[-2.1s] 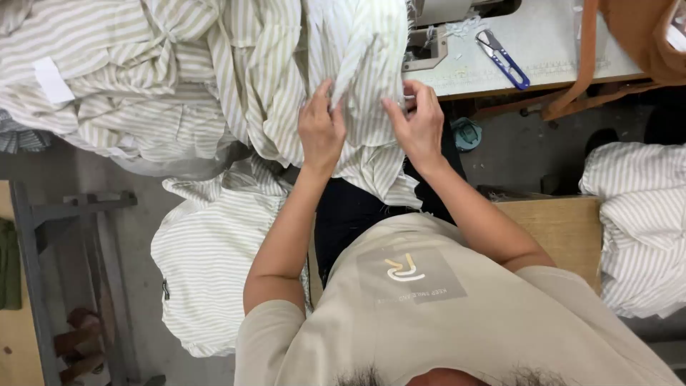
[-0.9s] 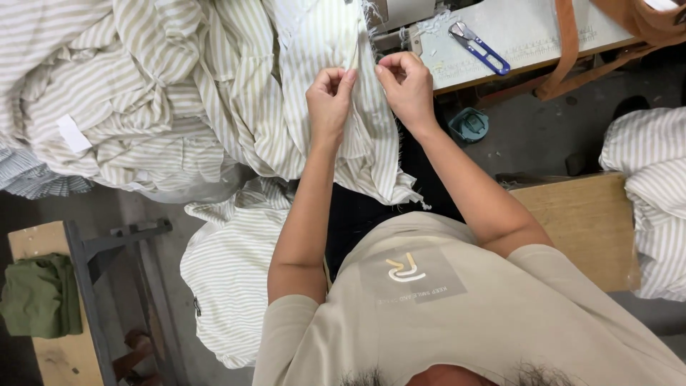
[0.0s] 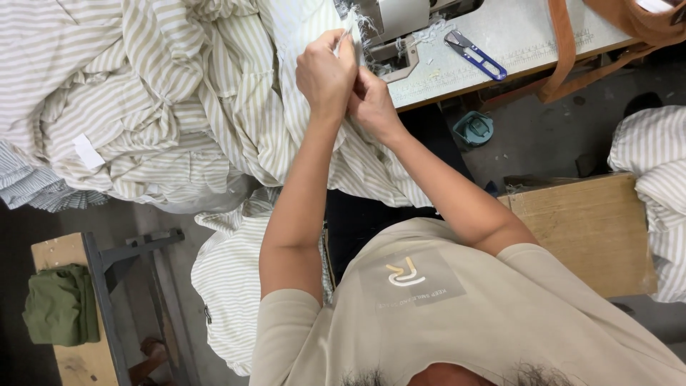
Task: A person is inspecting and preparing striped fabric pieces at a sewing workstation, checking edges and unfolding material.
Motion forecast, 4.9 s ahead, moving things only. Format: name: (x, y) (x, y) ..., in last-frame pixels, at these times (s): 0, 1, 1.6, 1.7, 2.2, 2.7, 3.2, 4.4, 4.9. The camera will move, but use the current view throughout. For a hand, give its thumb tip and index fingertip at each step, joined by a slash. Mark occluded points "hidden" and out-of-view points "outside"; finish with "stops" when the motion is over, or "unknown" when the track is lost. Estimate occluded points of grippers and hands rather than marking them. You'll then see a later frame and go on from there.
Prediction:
left hand: (344, 38)/(346, 35) (327, 40)/(339, 46) (352, 82)/(352, 90) (353, 90)/(353, 98) (337, 70)/(344, 44) (344, 60)/(345, 37) (342, 49)/(342, 21) (308, 90)/(321, 86) (299, 80)/(293, 81)
right hand: (339, 86)/(336, 79) (349, 69)/(371, 89) (356, 87)/(372, 95) (361, 90)/(373, 96) (354, 77)/(372, 95) (354, 75)/(371, 92) (352, 57)/(371, 76) (357, 59)/(365, 73) (360, 60)/(364, 73)

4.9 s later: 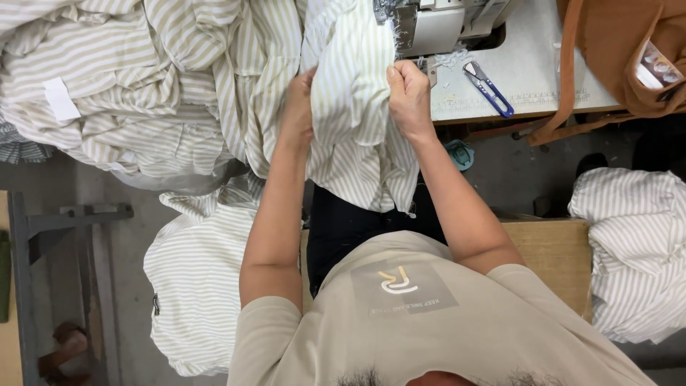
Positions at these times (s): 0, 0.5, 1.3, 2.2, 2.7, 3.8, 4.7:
beige and white striped garment: (325, 91) (329, 85) (324, 93) (318, 103) (316, 92) (298, 81) (293, 82)
left hand: (329, 75)/(324, 74) (306, 46)/(305, 52) (357, 57)/(360, 43) (201, 55)/(210, 70) (271, 81)/(257, 69) (339, 74)/(342, 77) (324, 64)/(326, 67)
right hand: (393, 70)/(394, 84) (393, 72)/(393, 88) (391, 70)/(395, 65) (385, 117)/(394, 133) (392, 103)/(393, 108) (355, 88)/(349, 95) (363, 106)/(364, 116)

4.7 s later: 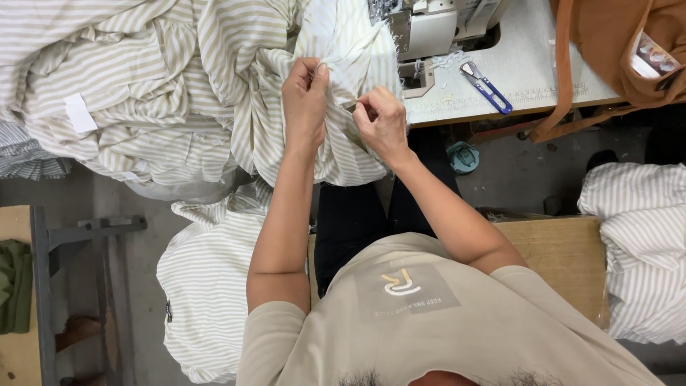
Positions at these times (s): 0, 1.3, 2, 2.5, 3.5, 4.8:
beige and white striped garment: (295, 86) (303, 84) (303, 96) (299, 102) (302, 83) (310, 76)
left hand: (324, 67)/(326, 70) (373, 89)/(373, 86) (372, 101)/(372, 95) (372, 108)/(376, 104) (373, 78)/(379, 69) (320, 61)/(314, 41)
right hand: (362, 105)/(364, 115) (377, 81)/(375, 86) (371, 103)/(369, 104) (380, 110)/(384, 119) (381, 89)/(376, 89) (384, 62)/(384, 78)

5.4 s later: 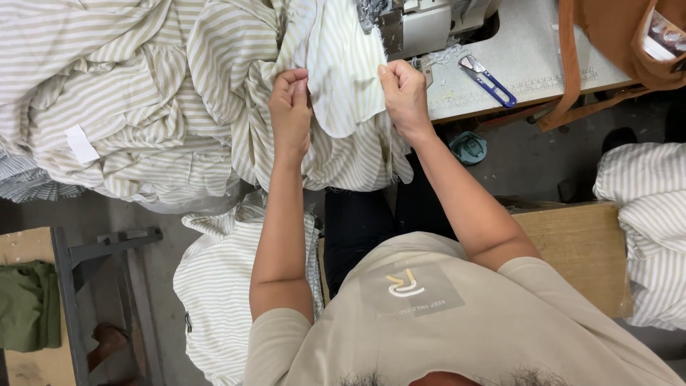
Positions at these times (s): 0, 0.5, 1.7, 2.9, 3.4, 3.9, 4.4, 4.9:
left hand: (300, 82)/(307, 75) (331, 77)/(329, 84) (339, 64)/(360, 40) (368, 71)/(373, 60) (368, 69)/(373, 49) (370, 66)/(374, 46) (345, 68)/(354, 54) (316, 55)/(318, 49)
right hand: (381, 66)/(383, 84) (372, 69)/(387, 89) (377, 65)/(371, 67) (372, 77)/(380, 90) (373, 74)/(394, 94) (374, 71)/(396, 90) stops

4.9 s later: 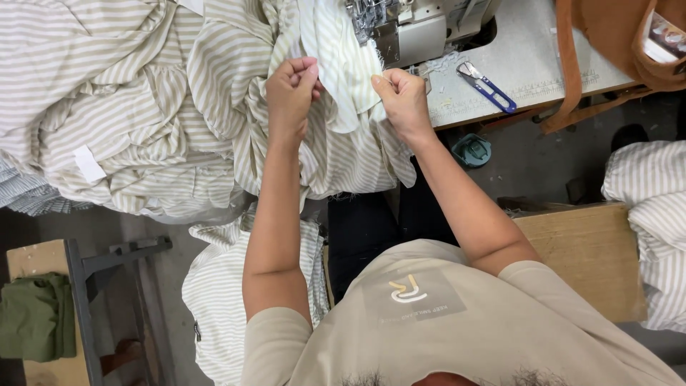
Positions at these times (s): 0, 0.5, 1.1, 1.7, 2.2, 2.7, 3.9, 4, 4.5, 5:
beige and white striped garment: (309, 94) (303, 96) (306, 94) (308, 96) (306, 100) (302, 100) (297, 105) (297, 104) (300, 101) (297, 97)
left hand: (314, 68)/(316, 62) (322, 66)/(327, 47) (301, 61)/(299, 46) (287, 68)/(279, 61) (286, 88)/(281, 83) (365, 82)/(366, 58) (354, 77)/(364, 54) (352, 76)/(365, 56) (357, 81)/(366, 55) (354, 76)/(366, 54)
right hand: (373, 77)/(391, 97) (373, 78)/(381, 72) (372, 82)/(368, 49) (374, 81)/(370, 48) (371, 87)/(372, 52) (377, 86)/(383, 82) (373, 87)/(372, 90) (371, 88)/(366, 75) (376, 89)/(368, 84) (375, 82)/(371, 91)

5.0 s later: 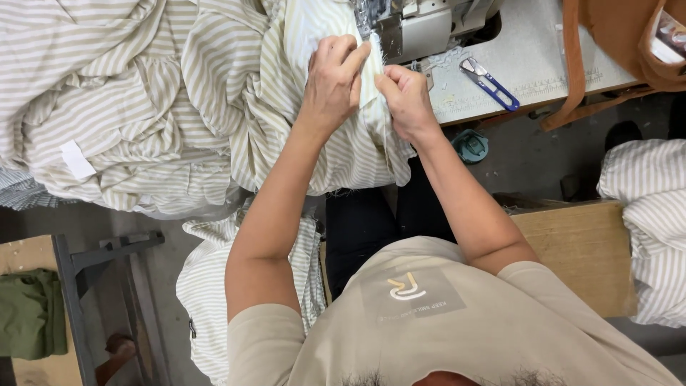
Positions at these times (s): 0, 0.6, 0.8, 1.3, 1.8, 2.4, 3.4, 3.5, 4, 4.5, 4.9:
beige and white striped garment: (295, 91) (293, 89) (293, 88) (301, 109) (319, 127) (320, 140) (323, 143) (322, 142) (322, 143) (319, 137) (321, 152)
left hand: (354, 70)/(366, 47) (347, 60)/(361, 48) (341, 72)/(353, 51) (269, 123)/(254, 107) (283, 124)/(274, 102) (368, 201)/(373, 198) (394, 206)/(405, 206) (395, 204)/(403, 203) (390, 198)/(392, 194) (395, 205)/(401, 204) (398, 210)/(410, 210)
right hand: (375, 77)/(370, 86) (375, 68)/(389, 90) (374, 67)/(390, 91) (363, 157)/(364, 150) (402, 171)/(400, 162) (406, 191)/(411, 189) (401, 197)/(406, 200) (401, 200)/(406, 201) (416, 196)/(417, 191) (413, 151)/(417, 152) (413, 208)/(410, 207)

